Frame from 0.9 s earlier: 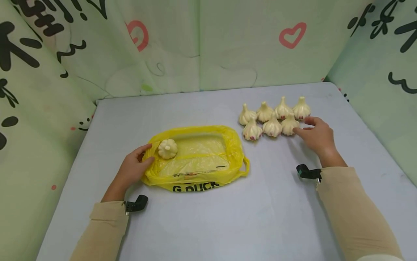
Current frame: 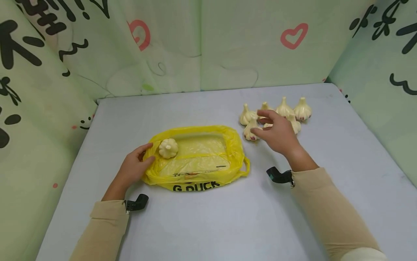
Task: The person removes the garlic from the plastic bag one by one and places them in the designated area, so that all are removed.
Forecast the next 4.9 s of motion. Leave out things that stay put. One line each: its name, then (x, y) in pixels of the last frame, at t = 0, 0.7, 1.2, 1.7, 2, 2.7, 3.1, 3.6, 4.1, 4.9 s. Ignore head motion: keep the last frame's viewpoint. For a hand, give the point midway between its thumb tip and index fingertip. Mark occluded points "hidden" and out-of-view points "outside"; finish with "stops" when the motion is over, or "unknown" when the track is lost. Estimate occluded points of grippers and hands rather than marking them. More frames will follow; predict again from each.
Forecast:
white garlic bulb: (168, 149) (168, 149) (168, 149) (167, 149) (166, 151) (170, 147) (182, 141) (208, 134) (236, 126) (277, 118)
right hand: (259, 121) (201, 138) (178, 147) (173, 148) (173, 149) (177, 146) (190, 139) (214, 133) (241, 125) (284, 116)

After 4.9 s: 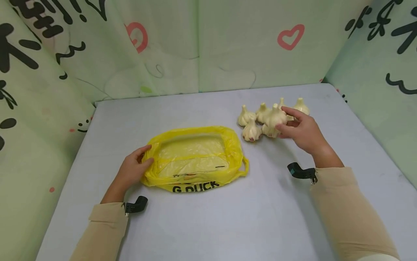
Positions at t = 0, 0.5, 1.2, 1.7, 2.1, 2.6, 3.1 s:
white garlic bulb: (276, 118) (298, 115) (316, 115) (313, 122) (312, 125) stops
right hand: (282, 116) (305, 114) (322, 117) (320, 124) (318, 127) stops

